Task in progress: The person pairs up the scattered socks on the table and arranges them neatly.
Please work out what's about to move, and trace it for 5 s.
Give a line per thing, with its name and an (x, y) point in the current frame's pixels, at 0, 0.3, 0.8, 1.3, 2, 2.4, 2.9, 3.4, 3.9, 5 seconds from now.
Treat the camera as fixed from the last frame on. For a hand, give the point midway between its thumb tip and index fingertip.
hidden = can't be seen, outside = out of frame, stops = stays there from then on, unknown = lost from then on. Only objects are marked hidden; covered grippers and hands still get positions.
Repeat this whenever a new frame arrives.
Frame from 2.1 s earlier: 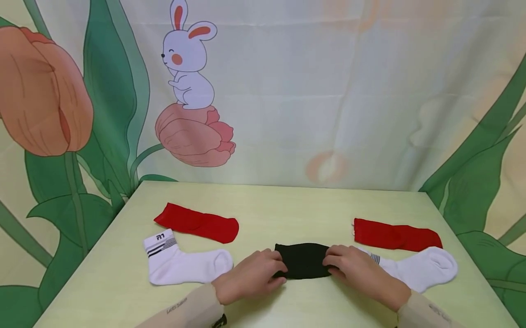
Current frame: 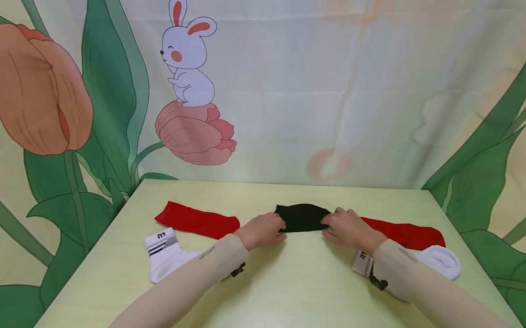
black ankle socks: (302, 218) (299, 211) (296, 201) (295, 194) stops
left hand: (275, 229) (272, 222) (271, 214) (272, 208) (272, 205) (272, 204) (272, 201) (270, 196) (258, 194) (214, 195)
right hand: (310, 222) (307, 217) (303, 207) (301, 201) (301, 199) unknown

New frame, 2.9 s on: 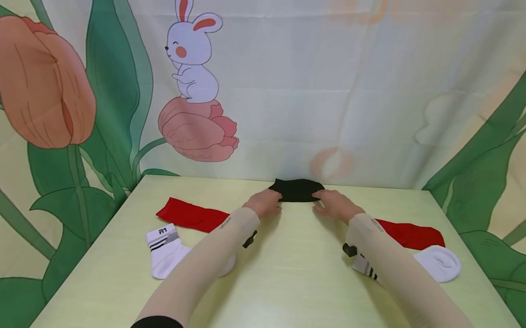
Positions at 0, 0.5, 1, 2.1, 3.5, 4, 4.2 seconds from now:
left hand: (273, 199) (271, 194) (260, 192) (216, 192) (185, 202) stops
right hand: (302, 197) (298, 195) (289, 194) (260, 199) (230, 209) (225, 213) (225, 216)

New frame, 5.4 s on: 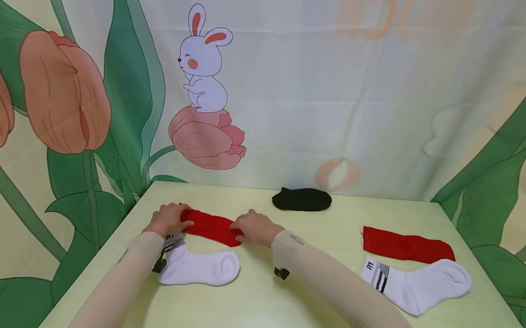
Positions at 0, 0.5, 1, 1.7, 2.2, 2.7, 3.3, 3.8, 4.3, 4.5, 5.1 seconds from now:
red sock: (206, 225) (207, 225) (207, 224) (208, 220) (212, 218) (215, 216) (222, 216) (229, 216) (237, 216) (240, 217) (252, 221)
left hand: (194, 210) (193, 210) (190, 207) (188, 202) (189, 200) (191, 198) (196, 197) (201, 197) (207, 199) (210, 200) (219, 204)
right hand: (232, 227) (233, 230) (235, 228) (237, 221) (243, 220) (246, 217) (252, 217) (258, 217) (265, 215) (269, 214) (282, 216)

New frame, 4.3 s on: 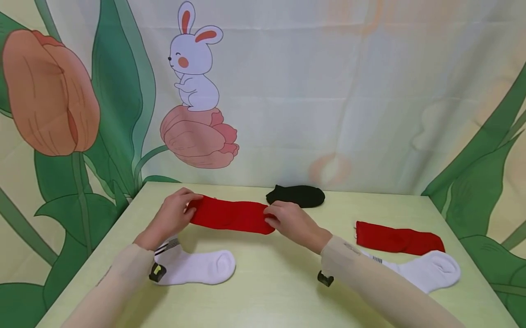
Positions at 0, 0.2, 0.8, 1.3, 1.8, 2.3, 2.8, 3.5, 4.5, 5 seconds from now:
red sock: (231, 215) (235, 216) (246, 219) (260, 223) (272, 229) (287, 238) (295, 252) (297, 274) (296, 281) (295, 280)
left hand: (201, 198) (204, 199) (213, 203) (225, 209) (233, 218) (244, 228) (252, 238) (255, 254) (253, 262) (252, 263)
right hand: (259, 213) (264, 212) (277, 213) (289, 216) (301, 221) (315, 228) (323, 241) (325, 257) (322, 266) (321, 265)

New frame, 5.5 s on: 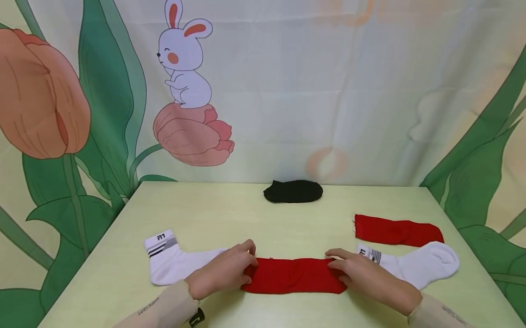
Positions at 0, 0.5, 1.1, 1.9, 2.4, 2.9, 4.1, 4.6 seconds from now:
left hand: (249, 262) (250, 262) (250, 262) (250, 262) (259, 249) (275, 236) (314, 216) (329, 211)
right hand: (319, 263) (320, 263) (320, 263) (321, 263) (322, 251) (335, 232) (367, 214) (381, 207)

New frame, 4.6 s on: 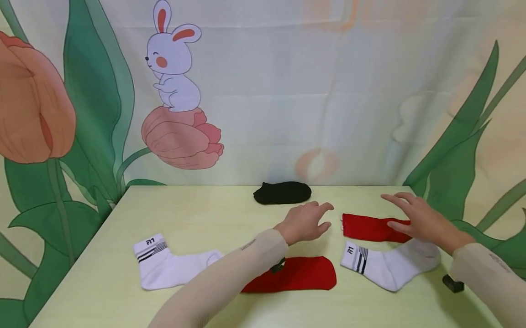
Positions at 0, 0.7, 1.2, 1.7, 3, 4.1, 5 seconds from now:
left hand: (318, 211) (330, 209) (336, 211) (338, 215) stops
right hand: (367, 206) (374, 204) (379, 208) (384, 218) (385, 222) stops

